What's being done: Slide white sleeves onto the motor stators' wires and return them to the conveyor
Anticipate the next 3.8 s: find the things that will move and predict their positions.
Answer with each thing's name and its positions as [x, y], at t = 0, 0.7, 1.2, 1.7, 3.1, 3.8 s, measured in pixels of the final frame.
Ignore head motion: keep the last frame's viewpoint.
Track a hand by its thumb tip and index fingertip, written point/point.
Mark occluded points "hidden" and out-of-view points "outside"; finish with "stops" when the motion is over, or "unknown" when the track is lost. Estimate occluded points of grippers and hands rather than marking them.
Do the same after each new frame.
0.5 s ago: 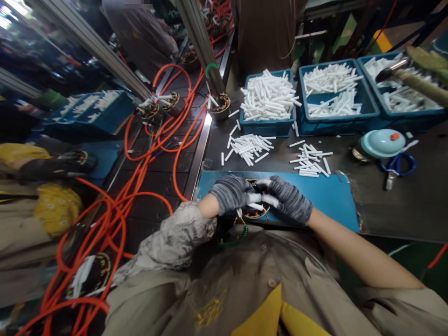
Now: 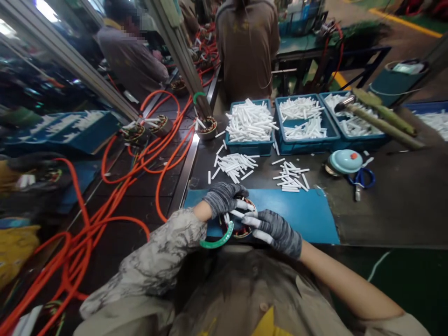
copper-wound motor stator with orange cable: [240, 218] [241, 219] [241, 219] [242, 216] [228, 209] [232, 208]
white wire sleeve: hidden hidden hidden hidden [283, 177] [269, 210]
left hand: [246, 206]/[246, 194] [239, 219]/[250, 208] [242, 222]/[253, 207] [253, 203]/[254, 201] [252, 215]/[255, 210] [224, 224]/[221, 205]
right hand: [256, 234]/[242, 222] [243, 217]/[238, 215] [247, 217]/[246, 216] [267, 201]/[263, 196] [283, 177]/[282, 170] [271, 209]/[267, 207]

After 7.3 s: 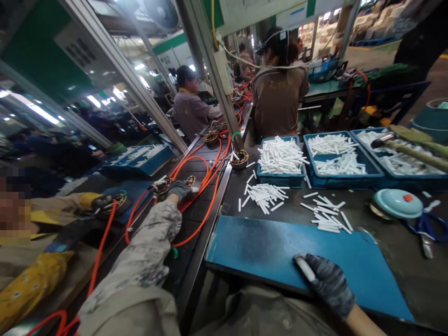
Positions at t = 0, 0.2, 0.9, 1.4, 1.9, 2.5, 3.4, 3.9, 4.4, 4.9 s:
copper-wound motor stator with orange cable: [188, 189] [196, 199] [251, 248] [258, 253] [263, 246] [262, 251] [259, 251] [266, 248] stops
left hand: [202, 186]/[193, 185] [205, 208]/[198, 199] [230, 219]/[242, 207] [245, 223]/[239, 226] [265, 273]/[283, 263] [266, 239]/[264, 239] [261, 242]/[257, 242] [278, 247]/[268, 237] [269, 262]/[276, 244] [261, 244]/[268, 232]
right hand: [301, 261]/[293, 258] [301, 262]/[294, 260] [270, 268]/[262, 253] [279, 227]/[269, 225] [285, 238]/[272, 223] [278, 243]/[265, 234] [266, 242]/[266, 245] [279, 245]/[280, 240] [279, 269]/[271, 255] [269, 246]/[262, 243]

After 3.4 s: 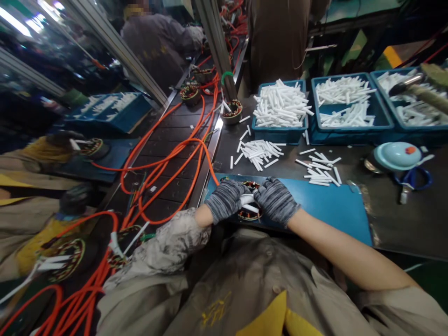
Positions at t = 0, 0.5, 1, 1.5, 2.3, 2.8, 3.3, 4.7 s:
copper-wound motor stator with orange cable: [250, 203] [255, 200] [253, 200] [254, 201] [254, 196] [252, 188] [253, 186] [256, 190]
left hand: [251, 196]/[248, 196] [268, 199]/[259, 191] [259, 212]/[266, 196] [252, 197]/[259, 187] [256, 186]/[267, 166] [241, 194]/[249, 178] [251, 205]/[261, 193] [269, 202]/[267, 192]
right hand: [256, 196]/[257, 198] [269, 197]/[270, 193] [267, 217]/[261, 206] [259, 198]/[252, 196] [265, 214]/[258, 208] [267, 206]/[265, 201] [271, 200]/[268, 219] [299, 209]/[293, 208]

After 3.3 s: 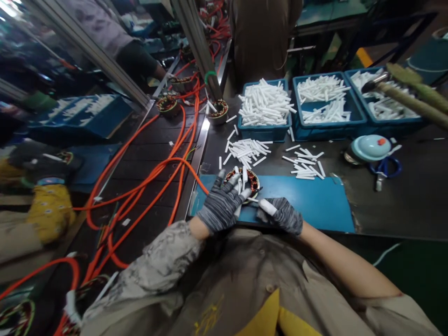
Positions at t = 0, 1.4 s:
left hand: [241, 205]/[251, 192] [259, 201]/[256, 190]
right hand: [260, 198]/[259, 218] [288, 205]/[282, 204]

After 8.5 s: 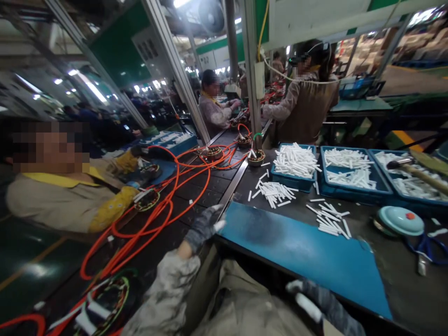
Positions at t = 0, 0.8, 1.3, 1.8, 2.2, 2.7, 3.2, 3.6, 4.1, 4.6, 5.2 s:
copper-wound motor stator with orange cable: [211, 154] [211, 154] [209, 157] [208, 170] [250, 228] [260, 223] [269, 224] [274, 226] stops
left hand: [224, 225]/[225, 210] [215, 171]/[214, 165] [225, 159]/[218, 159] [215, 175]/[210, 175] [260, 255]/[259, 243] [240, 205]/[246, 197] [253, 211]/[258, 203] [279, 228]/[283, 220] [266, 222]/[268, 225] [282, 236]/[277, 229] [266, 231]/[273, 226]
right hand: [308, 305]/[294, 291] [308, 266]/[297, 256] [308, 268]/[298, 257] [306, 263]/[297, 254] [298, 255]/[292, 249] [254, 247]/[253, 230] [275, 224]/[274, 221] [285, 234]/[276, 223] [275, 228]/[272, 227] [286, 233]/[287, 217] [275, 248]/[272, 230]

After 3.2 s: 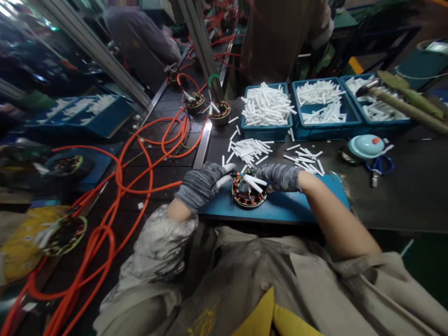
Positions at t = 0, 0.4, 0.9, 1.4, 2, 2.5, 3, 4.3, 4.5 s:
copper-wound motor stator with orange cable: [249, 190] [256, 190] [252, 188] [255, 189] [255, 187] [253, 188] [256, 191] [246, 184] [245, 182]
left hand: [228, 178]/[232, 168] [260, 189]/[263, 179] [245, 186]/[248, 187] [264, 194]/[257, 188] [247, 195]/[253, 188] [250, 196]/[260, 184] [261, 197]/[266, 185] [255, 208]/[258, 182] [254, 205]/[254, 184]
right hand: [255, 185]/[254, 182] [267, 192]/[256, 183] [256, 189]/[253, 188] [268, 190]/[266, 174] [259, 209]/[253, 193] [255, 197]/[249, 193] [261, 198]/[259, 191] [270, 197]/[264, 193] [299, 172]/[298, 167]

